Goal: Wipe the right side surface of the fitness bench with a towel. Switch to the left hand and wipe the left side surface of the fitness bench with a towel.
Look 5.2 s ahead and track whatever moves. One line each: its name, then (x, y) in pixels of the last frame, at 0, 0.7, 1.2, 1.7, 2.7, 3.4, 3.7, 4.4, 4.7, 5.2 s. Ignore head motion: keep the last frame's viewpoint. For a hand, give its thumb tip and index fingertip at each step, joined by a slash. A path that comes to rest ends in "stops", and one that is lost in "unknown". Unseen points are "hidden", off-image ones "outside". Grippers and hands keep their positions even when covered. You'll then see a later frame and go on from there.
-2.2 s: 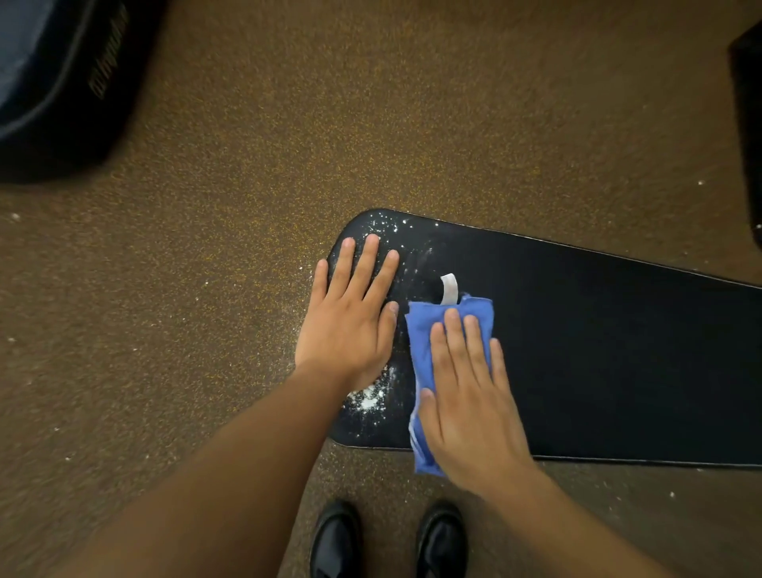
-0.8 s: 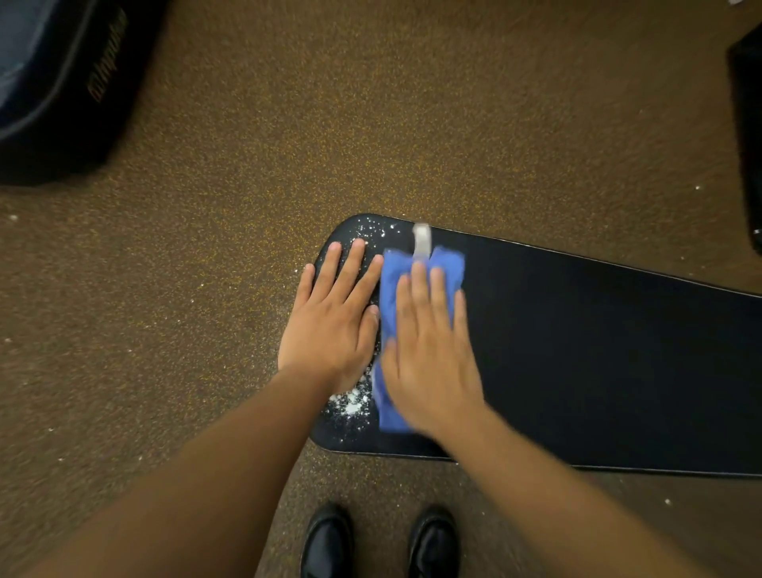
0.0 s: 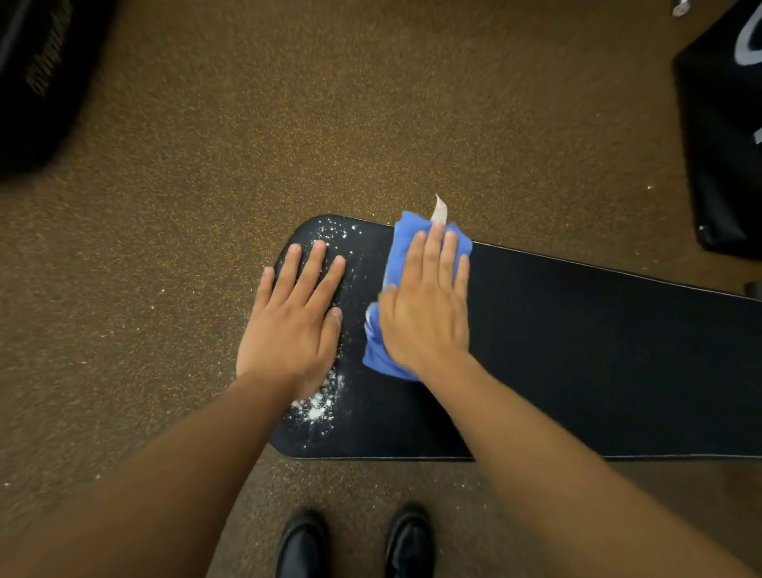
blue towel with white tag: (418, 298) (379, 377) (381, 355) (375, 362) (378, 377) (353, 286) (370, 354) (360, 328) (341, 339) (327, 310)
left hand: (333, 306)/(334, 256) (329, 307)/(330, 256) (331, 306)/(331, 257) (328, 305)/(330, 257) (432, 394)/(416, 325) (387, 271)/(369, 215) (405, 357)/(388, 298) (397, 319)/(377, 263) (378, 332)/(351, 278) (359, 305)/(334, 254)
right hand: (397, 284)/(429, 238) (353, 373)/(372, 311) (357, 353)/(374, 292) (347, 357)/(370, 298) (464, 330)/(486, 275) (460, 327)/(483, 275) (459, 328)/(483, 276) (432, 322)/(456, 269) (427, 320)/(449, 269) (427, 321)/(447, 272)

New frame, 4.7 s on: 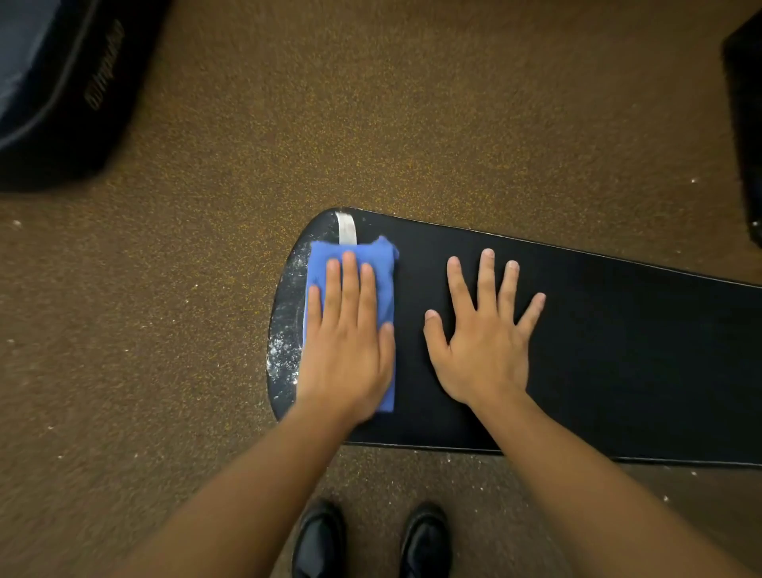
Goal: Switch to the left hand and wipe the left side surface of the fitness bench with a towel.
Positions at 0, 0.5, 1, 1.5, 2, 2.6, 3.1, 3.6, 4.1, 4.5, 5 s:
blue towel with white tag: (349, 327) (336, 299) (357, 277) (350, 269) (346, 257) (342, 276) (333, 284) (331, 255) (338, 256) (338, 278) (343, 277)
left hand: (384, 320)/(360, 267) (367, 294)/(344, 244) (385, 274)/(369, 223) (374, 266)/(357, 216) (374, 248)/(358, 199) (372, 275)/(356, 224) (361, 283)/(350, 233) (355, 251)/(346, 203) (363, 241)/(356, 190) (368, 264)/(360, 211) (369, 268)/(367, 218)
right hand: (435, 311)/(458, 260) (435, 311)/(457, 263) (435, 311)/(457, 262) (437, 310)/(457, 262) (436, 310)/(457, 262) (434, 312)/(457, 264) (389, 289)/(415, 243) stops

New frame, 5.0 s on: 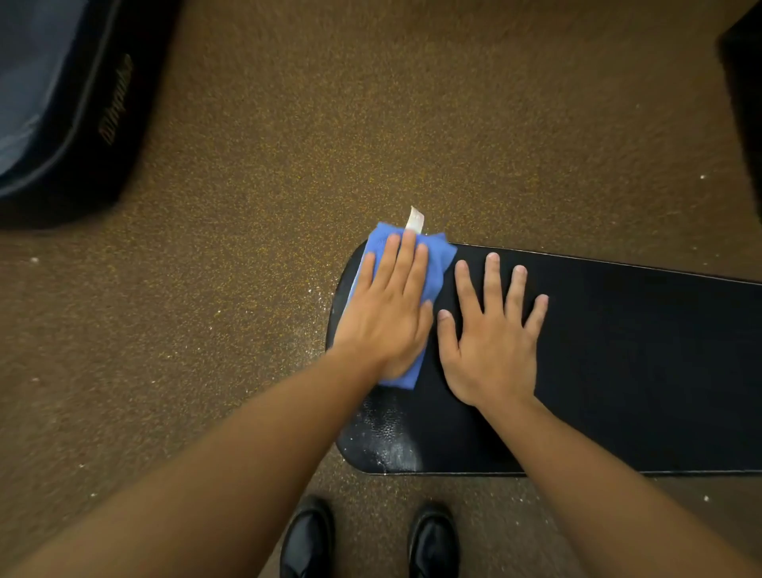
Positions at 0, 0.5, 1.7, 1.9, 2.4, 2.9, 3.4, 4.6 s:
blue towel with white tag: (395, 305) (385, 320) (375, 313) (371, 375) (394, 401) (384, 389) (375, 345) (354, 415)
left hand: (424, 296)/(414, 244) (415, 316)/(400, 263) (404, 305)/(378, 252) (400, 371)/(374, 317) (431, 396)/(396, 345) (422, 392)/(389, 338) (409, 337)/(376, 289) (385, 417)/(350, 361)

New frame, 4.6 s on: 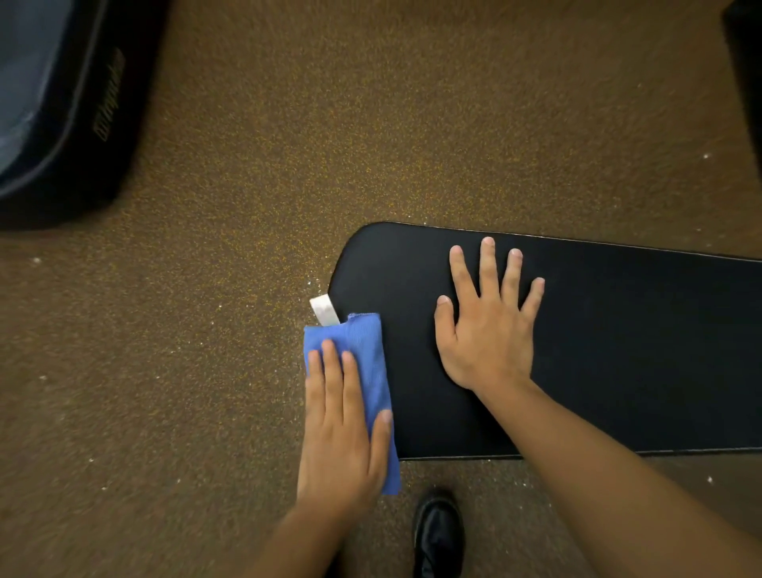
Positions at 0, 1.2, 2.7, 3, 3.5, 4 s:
blue towel with white tag: (351, 403) (393, 384) (367, 289) (379, 392) (351, 334) (385, 307)
left hand: (382, 403)/(345, 349) (429, 383)/(399, 332) (391, 278)/(363, 236) (417, 395)/(394, 344) (366, 328)/(332, 289) (420, 289)/(398, 244)

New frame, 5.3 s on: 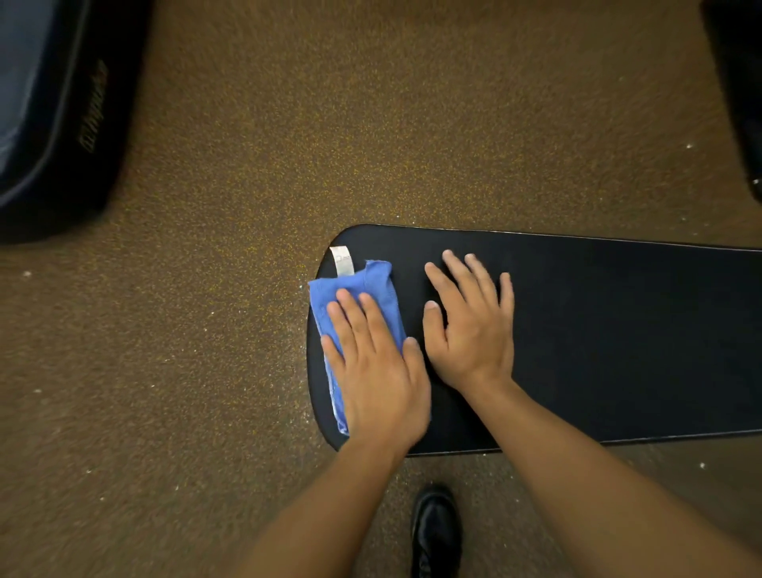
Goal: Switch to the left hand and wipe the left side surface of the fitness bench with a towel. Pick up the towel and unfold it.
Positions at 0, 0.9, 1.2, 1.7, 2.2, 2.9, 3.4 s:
blue towel with white tag: (361, 348) (364, 367) (427, 381) outside outside outside outside
left hand: (410, 338)/(363, 295) (357, 319)/(368, 307) (417, 319)/(421, 314) outside outside outside outside
right hand: (433, 301)/(433, 265) (387, 346)/(406, 331) (454, 372)/(451, 357) outside outside outside outside

